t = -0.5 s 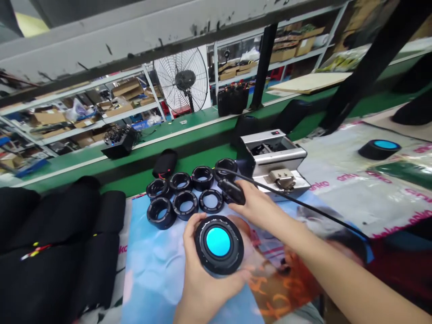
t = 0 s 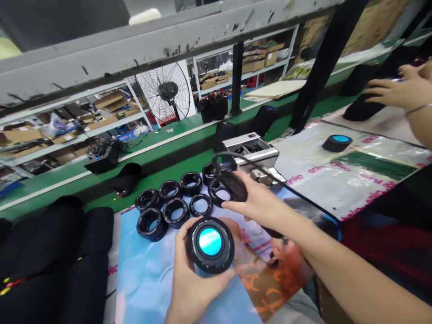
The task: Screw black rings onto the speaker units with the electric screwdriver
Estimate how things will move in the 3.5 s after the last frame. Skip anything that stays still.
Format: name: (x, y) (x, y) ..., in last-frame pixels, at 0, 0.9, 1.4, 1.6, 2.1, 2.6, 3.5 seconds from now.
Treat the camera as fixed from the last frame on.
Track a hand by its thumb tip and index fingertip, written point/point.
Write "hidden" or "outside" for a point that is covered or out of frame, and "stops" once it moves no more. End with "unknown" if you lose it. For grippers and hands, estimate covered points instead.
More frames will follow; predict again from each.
black electric screwdriver: (233, 184) (252, 220) (249, 221) (264, 205) (260, 221) (250, 223) (248, 192)
black speaker unit with blue disc: (211, 247) (226, 236) (230, 235) (234, 236) (229, 236) (229, 237) (219, 236)
black plastic ring: (220, 191) (226, 233) (227, 233) (230, 228) (227, 235) (226, 235) (224, 232)
left hand: (230, 262)/(195, 221) (257, 246)/(203, 216) (256, 249)/(207, 217) (255, 257)/(211, 208) (256, 266)/(217, 211) (256, 261)/(215, 212) (252, 244)/(207, 210)
right hand: (223, 202)/(224, 178) (242, 248)/(225, 212) (245, 248)/(227, 214) (239, 241)/(233, 199) (241, 254)/(229, 211) (243, 249)/(222, 214) (249, 222)/(244, 191)

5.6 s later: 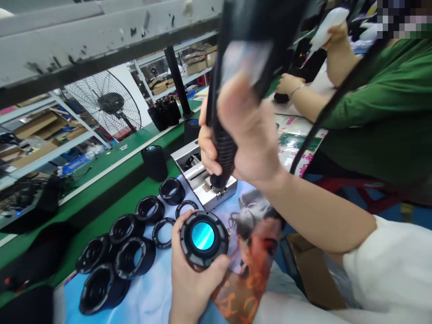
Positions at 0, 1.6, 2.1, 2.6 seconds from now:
black speaker unit with blue disc: (204, 240) (206, 252) (204, 247) (204, 240)
black plastic ring: (204, 238) (206, 251) (204, 245) (204, 238)
left hand: (226, 246)/(189, 215) (230, 253)/(202, 223) (223, 249)/(189, 220) (228, 249)/(187, 214)

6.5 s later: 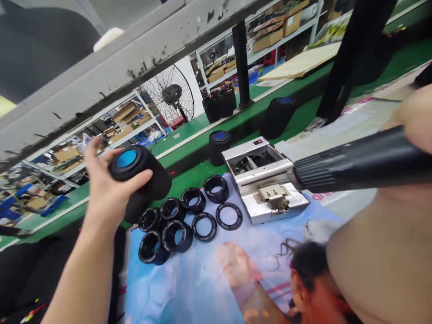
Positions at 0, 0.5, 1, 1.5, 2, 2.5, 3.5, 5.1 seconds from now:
black electric screwdriver: hidden (239, 214) (249, 265) (200, 223) (204, 318) (231, 267) (216, 308) hidden
black speaker unit with blue disc: (140, 175) (196, 307) (208, 322) (191, 316) (195, 317) (196, 305) (202, 312) (259, 260)
black plastic ring: (204, 226) (204, 226) (204, 226) (203, 229) (189, 311) (202, 298) (200, 310) (259, 258)
left hand: (155, 175)/(99, 138) outside/(163, 266) outside/(180, 285) outside/(172, 277) outside/(194, 259) outside/(185, 264) outside/(193, 264) (284, 277)/(250, 224)

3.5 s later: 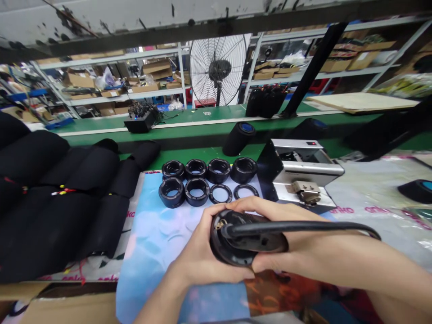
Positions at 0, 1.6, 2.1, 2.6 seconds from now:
black speaker unit with blue disc: (233, 238) (300, 220) stops
black plastic ring: (233, 237) (298, 219) stops
left hand: (259, 284)/(229, 206) (321, 237)/(297, 194) (319, 237)/(301, 196) (317, 238)/(295, 194)

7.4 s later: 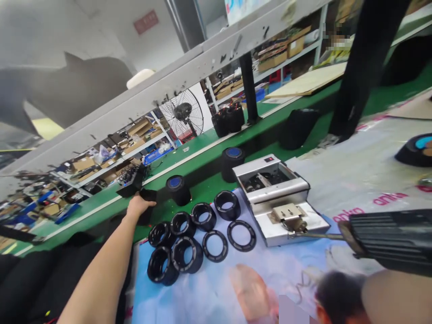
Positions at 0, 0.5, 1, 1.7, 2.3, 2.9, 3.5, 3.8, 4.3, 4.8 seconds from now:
black electric screwdriver: hidden hidden (264, 211) (234, 232) (246, 298) (240, 291) (244, 290) (250, 315) (253, 297) (248, 302)
black speaker unit with blue disc: (146, 198) (142, 220) stops
black speaker unit with blue disc: (178, 189) (174, 186) (184, 295) (233, 317) (232, 303) (223, 308) (226, 307) (226, 304) (231, 306) (229, 312)
black plastic ring: (241, 235) (241, 235) (241, 235) (233, 264) (218, 316) (211, 323) (213, 322) (214, 317) (218, 317) outside
left hand: (152, 190)/(147, 188) (178, 183)/(164, 173) (199, 319)/(162, 257) outside/(195, 289) outside/(198, 282) outside/(194, 282) outside/(182, 285) outside/(181, 287) outside/(175, 290) outside/(171, 294)

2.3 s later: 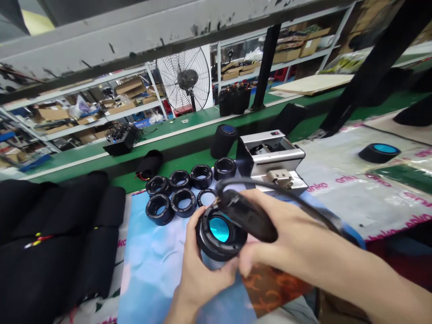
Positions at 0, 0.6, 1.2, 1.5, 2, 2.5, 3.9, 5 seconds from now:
black electric screwdriver: (248, 216) (245, 211) (248, 211) (248, 228) (255, 215) (246, 222) (278, 215) hidden
black speaker unit with blue disc: (221, 234) (215, 235) (217, 234) (216, 234) (221, 234) (220, 236) (222, 241) (256, 216)
black plastic ring: (221, 229) (216, 233) (217, 233) (216, 232) (220, 232) (217, 236) (218, 239) (269, 208)
left hand: (237, 256)/(204, 210) (229, 264)/(206, 206) (226, 258)/(193, 209) (229, 258)/(190, 211) (228, 259)/(185, 213) (234, 264)/(184, 213) (238, 250)/(203, 212) (292, 220)/(260, 186)
right hand: (231, 253)/(231, 212) (242, 249)/(209, 196) (239, 250)/(214, 199) (231, 253)/(222, 209) (228, 254)/(220, 205) (226, 257)/(216, 210) (253, 219)/(248, 191) unknown

